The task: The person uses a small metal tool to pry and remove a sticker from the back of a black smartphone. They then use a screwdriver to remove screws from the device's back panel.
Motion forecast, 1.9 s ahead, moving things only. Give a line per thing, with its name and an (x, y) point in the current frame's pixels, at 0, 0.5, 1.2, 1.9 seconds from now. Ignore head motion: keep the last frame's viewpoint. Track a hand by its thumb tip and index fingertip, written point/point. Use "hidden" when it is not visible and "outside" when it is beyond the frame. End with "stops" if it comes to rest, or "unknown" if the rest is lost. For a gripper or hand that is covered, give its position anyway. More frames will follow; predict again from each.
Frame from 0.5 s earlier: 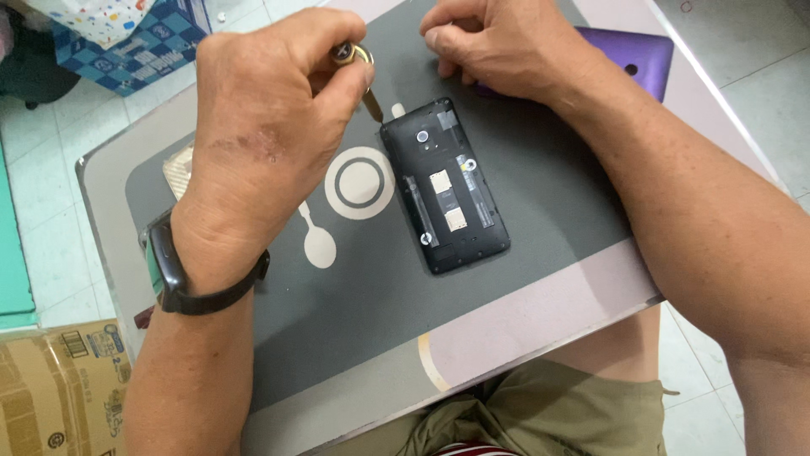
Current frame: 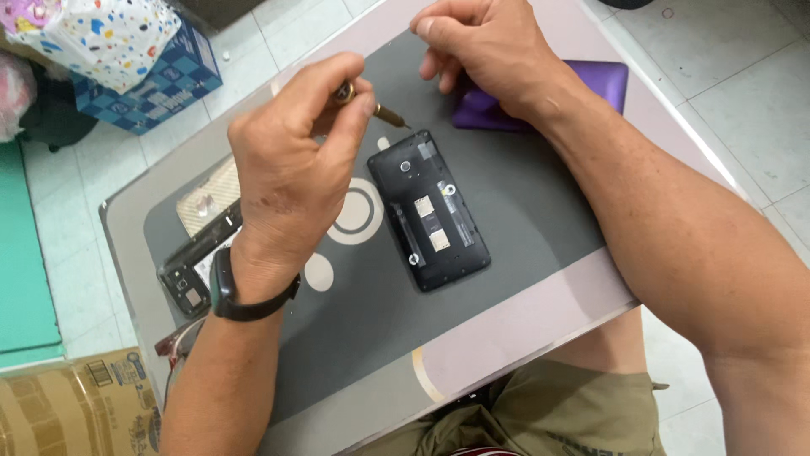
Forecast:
left hand: (361, 91)/(364, 71) (351, 87)/(353, 66) (370, 95)/(387, 64) (386, 89)/(370, 96)
right hand: (419, 29)/(411, 40) (464, 2)/(468, 4) outside/(455, 0) outside

